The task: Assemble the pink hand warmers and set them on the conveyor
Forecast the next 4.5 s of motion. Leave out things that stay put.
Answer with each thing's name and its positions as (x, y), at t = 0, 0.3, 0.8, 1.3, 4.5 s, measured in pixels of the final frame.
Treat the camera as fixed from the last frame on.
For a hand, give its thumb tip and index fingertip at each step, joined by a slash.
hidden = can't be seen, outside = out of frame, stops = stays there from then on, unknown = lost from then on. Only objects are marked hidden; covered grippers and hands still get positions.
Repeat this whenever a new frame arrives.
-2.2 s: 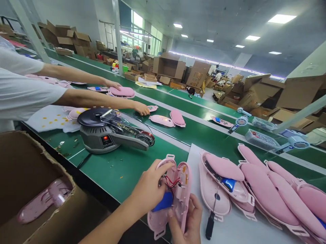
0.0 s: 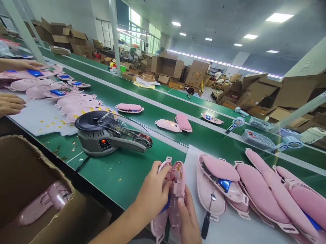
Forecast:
pink hand warmer: (170, 198) (169, 196) (169, 198) (170, 198) (162, 194)
left hand: (167, 179)/(173, 168) (162, 178)/(162, 155) (169, 183)/(168, 163) (165, 167)/(169, 162) (156, 186)/(163, 184)
right hand: (182, 196)/(180, 180) (176, 199)/(177, 181) (176, 200)/(176, 184) (174, 199)/(173, 182) (172, 200)/(172, 190)

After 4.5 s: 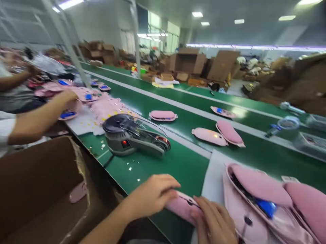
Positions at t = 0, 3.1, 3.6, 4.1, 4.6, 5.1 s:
pink hand warmer: (182, 205) (208, 127) stops
pink hand warmer: (230, 134) (230, 134) (256, 131) (176, 172) (182, 204) (189, 215)
right hand: (194, 214)/(194, 204) (224, 127)/(227, 125) (242, 131)/(245, 128) (181, 194)/(176, 169) (207, 213)/(201, 199) (190, 210)/(190, 217)

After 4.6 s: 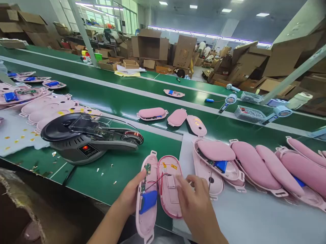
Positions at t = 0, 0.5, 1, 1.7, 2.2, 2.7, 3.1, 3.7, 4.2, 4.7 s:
pink hand warmer: (158, 191) (165, 198) (163, 198) (166, 201) (167, 202) (168, 204) (166, 199) (167, 200) (170, 203) (172, 203)
black-handled screwdriver: (209, 186) (209, 186) (209, 186) (209, 186) (209, 186) (209, 186) (209, 186) (209, 186) (209, 186) (215, 209)
left hand: (150, 171)/(158, 178) (158, 170)/(167, 171) (155, 167)/(165, 175) (160, 175)/(168, 176) (160, 176)/(167, 176) (163, 178)/(171, 169) (154, 170)/(162, 178) (159, 175)/(169, 174) (159, 174)/(169, 181) (160, 168)/(166, 169)
right hand: (181, 188)/(175, 179) (167, 192)/(168, 198) (180, 204)/(164, 207) (165, 178)/(170, 188) (167, 182)/(173, 188) (165, 182)/(174, 186) (168, 172)/(170, 180) (170, 184)/(173, 189) (180, 176)/(178, 180) (215, 207)/(206, 193)

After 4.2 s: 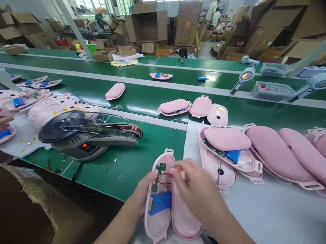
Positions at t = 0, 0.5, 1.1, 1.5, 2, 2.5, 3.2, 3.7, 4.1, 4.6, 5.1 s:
pink hand warmer: (172, 200) (175, 198) (175, 196) (174, 195) (175, 195) (174, 196) (174, 198) (168, 193) (163, 199) (167, 208) (167, 208)
black-handled screwdriver: (218, 183) (222, 208) (190, 197) (188, 189) (191, 192) (188, 191) (212, 191) (211, 195) stops
left hand: (159, 169)/(171, 175) (161, 162)/(168, 162) (161, 162)/(168, 161) (161, 161)/(169, 161) (162, 161)/(170, 164) (160, 160)/(170, 161) (169, 179)/(165, 162) (160, 174)/(154, 157) (155, 179)/(159, 167) (156, 194)/(165, 169) (149, 197)/(163, 172)
right hand: (182, 170)/(180, 175) (223, 205)/(213, 187) (180, 186)/(181, 194) (177, 182)/(177, 192) (180, 175)/(174, 191) (179, 177)/(180, 190) (212, 201)/(207, 186) (188, 203)/(192, 214) (173, 205)/(180, 202) (183, 222)/(183, 188) (183, 224)/(183, 189)

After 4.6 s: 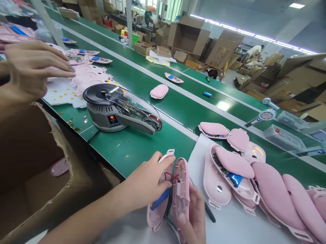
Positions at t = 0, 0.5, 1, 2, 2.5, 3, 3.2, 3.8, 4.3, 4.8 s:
pink hand warmer: (171, 195) (170, 195) (171, 196) (168, 198) (200, 203) (194, 180) (207, 193) (187, 185) (192, 198) (193, 197)
left hand: (164, 179)/(176, 162) (156, 180)/(173, 165) (158, 176)/(172, 166) (174, 184)/(170, 156) (199, 214)/(202, 190) (196, 154)/(203, 147) (200, 146)/(210, 146) (222, 151)/(223, 158) (178, 192)/(187, 188) (184, 189)/(192, 194)
right hand: (185, 210)/(186, 185) (184, 212)/(187, 185) (183, 212)/(186, 187) (170, 208)/(176, 182) unknown

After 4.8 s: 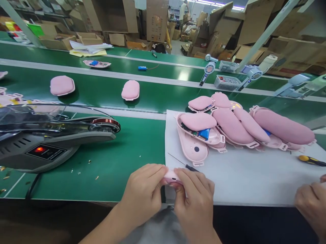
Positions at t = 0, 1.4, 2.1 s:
pink hand warmer: (172, 178) (161, 172) (177, 174)
left hand: (160, 177)/(170, 175) (155, 172)/(162, 168) (164, 172)/(170, 167)
right hand: (183, 180)/(174, 172) (169, 170)/(164, 168) (187, 178)/(183, 170)

